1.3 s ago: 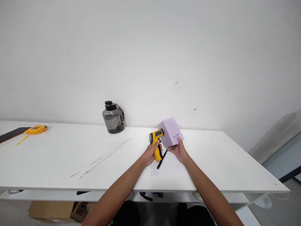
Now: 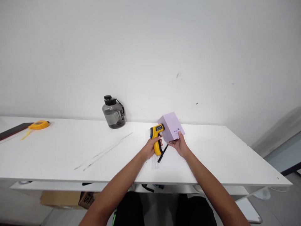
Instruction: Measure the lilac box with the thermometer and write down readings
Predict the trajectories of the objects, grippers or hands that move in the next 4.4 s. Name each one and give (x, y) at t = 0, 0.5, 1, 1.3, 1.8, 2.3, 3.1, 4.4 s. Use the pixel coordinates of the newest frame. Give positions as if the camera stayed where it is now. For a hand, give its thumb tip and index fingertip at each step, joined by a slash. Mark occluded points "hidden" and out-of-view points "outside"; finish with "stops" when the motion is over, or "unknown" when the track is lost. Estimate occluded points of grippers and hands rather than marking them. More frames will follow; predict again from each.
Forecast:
yellow infrared thermometer: (157, 135) (156, 135) (154, 135) (154, 135) (152, 133) (149, 132) (144, 132) (144, 128)
lilac box: (171, 126) (171, 126) (171, 126) (171, 126) (176, 125) (183, 127) (188, 130) (188, 128)
black pen: (163, 153) (163, 153) (163, 153) (163, 153) (163, 153) (163, 153) (163, 153) (173, 135)
left hand: (161, 136)/(161, 136) (160, 136)/(159, 138) (159, 136)/(158, 136) (158, 135)/(157, 136) (156, 136)/(154, 137) (154, 134)/(151, 134) (149, 132)/(145, 132) (147, 132)/(139, 127)
right hand: (178, 130)/(174, 130) (178, 131)/(174, 131) (178, 131)/(174, 130) (178, 131)/(174, 130) (182, 131)/(186, 128) (182, 132)/(196, 128) (182, 135)/(196, 129) (175, 137)/(170, 137)

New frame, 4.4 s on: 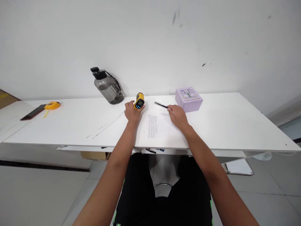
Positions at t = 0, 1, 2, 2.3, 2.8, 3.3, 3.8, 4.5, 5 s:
yellow infrared thermometer: (139, 102) (153, 110) (149, 108) (147, 108) stops
black pen: (163, 106) (165, 130) (164, 129) (165, 129) (165, 128) stops
left hand: (143, 106)/(134, 102) (156, 115)/(151, 108) (154, 112)/(149, 106) (152, 110)/(146, 103) (147, 108)/(143, 102) (146, 109)/(143, 103) (145, 111)/(146, 106) (149, 109)/(146, 105) (149, 109)/(146, 105)
right hand: (168, 109)/(165, 109) (156, 127)/(159, 134) (157, 127)/(160, 135) (157, 127)/(160, 134) (158, 126)/(160, 134) (158, 126)/(161, 133) (158, 126)/(162, 133) (156, 124)/(157, 130) (157, 123)/(157, 129)

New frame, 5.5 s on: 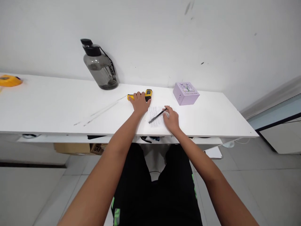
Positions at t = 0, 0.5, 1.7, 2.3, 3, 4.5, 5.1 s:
yellow infrared thermometer: (145, 95) (145, 94) (144, 95) (142, 96) (140, 85) (146, 90) (147, 92)
lilac box: (186, 93) (186, 93) (186, 93) (186, 93) (181, 90) (165, 84) (166, 84)
black pen: (158, 116) (159, 108) (158, 112) (157, 114) (157, 116) stops
left hand: (150, 99)/(145, 95) (149, 100)/(143, 93) (147, 99)/(141, 96) (145, 103)/(139, 98) (143, 89)/(140, 90) (149, 92)/(152, 93) (149, 91)/(153, 95)
right hand: (165, 114)/(164, 107) (165, 113)/(168, 106) (168, 109)/(167, 110) (168, 109)/(167, 109) (180, 93)/(192, 90) (170, 92)/(169, 93) (170, 93)/(169, 92)

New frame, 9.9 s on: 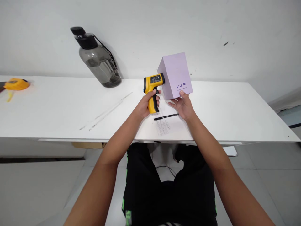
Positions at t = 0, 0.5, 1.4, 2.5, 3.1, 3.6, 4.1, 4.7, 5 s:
yellow infrared thermometer: (153, 87) (153, 87) (154, 88) (152, 92) (150, 91) (149, 94) (147, 96) stops
lilac box: (175, 75) (175, 75) (176, 77) (186, 82) (187, 85) stops
black pen: (166, 116) (166, 116) (166, 116) (166, 116) (166, 116) (166, 116) (166, 116) (167, 112) (180, 103)
left hand: (158, 88)/(159, 92) (158, 88)/(159, 92) (157, 89)/(160, 92) (157, 97)/(150, 94) (156, 97)/(147, 93) (155, 99)/(145, 85) (161, 119)/(151, 106) (167, 118)/(157, 104) (165, 115)/(156, 102)
right hand: (181, 90)/(179, 89) (182, 90)/(178, 89) (183, 90)/(178, 90) (180, 94)/(197, 83) (180, 95)/(196, 85) (181, 94)/(194, 84) (182, 94)/(188, 85) (170, 113)/(169, 113) (178, 108)/(183, 107)

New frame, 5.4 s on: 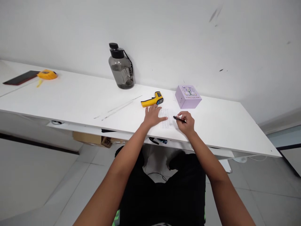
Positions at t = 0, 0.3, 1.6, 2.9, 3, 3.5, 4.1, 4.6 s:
black pen: (180, 120) (189, 122) (184, 121) (183, 120) (183, 120) (183, 120) (184, 121) (178, 125)
right hand: (177, 118)/(182, 119) (181, 115)/(177, 112) (170, 121)/(174, 127) (171, 121)/(178, 126) (171, 121)/(178, 126) (172, 120)/(178, 126) (173, 116)/(172, 122) (172, 118)/(171, 118)

